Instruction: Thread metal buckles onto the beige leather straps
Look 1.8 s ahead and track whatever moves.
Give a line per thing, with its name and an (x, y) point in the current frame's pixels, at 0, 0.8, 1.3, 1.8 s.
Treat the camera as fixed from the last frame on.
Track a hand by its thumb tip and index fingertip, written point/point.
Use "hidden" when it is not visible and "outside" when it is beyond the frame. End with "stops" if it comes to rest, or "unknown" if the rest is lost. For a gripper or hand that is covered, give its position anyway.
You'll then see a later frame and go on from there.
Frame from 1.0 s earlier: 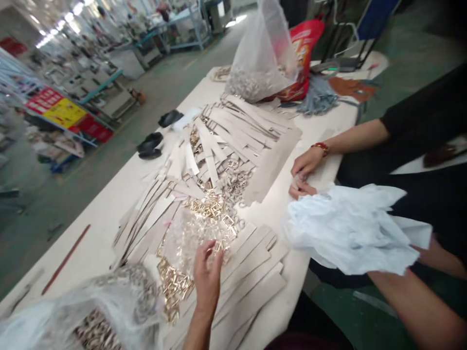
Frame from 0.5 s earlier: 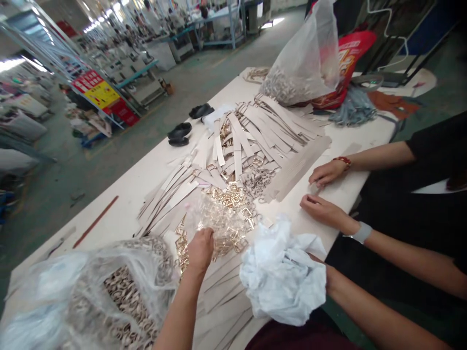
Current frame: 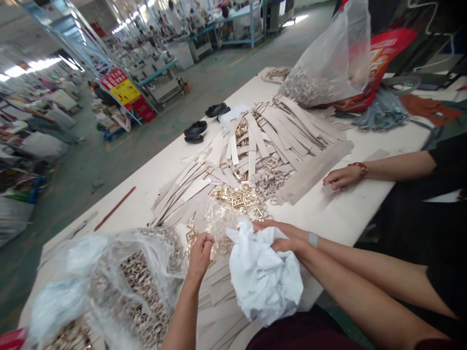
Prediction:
crumpled pale blue wrapping sheets: (280, 281) (250, 290) (258, 289) outside
empty clear plastic bag: (216, 223) (198, 243) (198, 308) outside
left hand: (209, 242)/(212, 243) (230, 269)/(233, 273) unknown

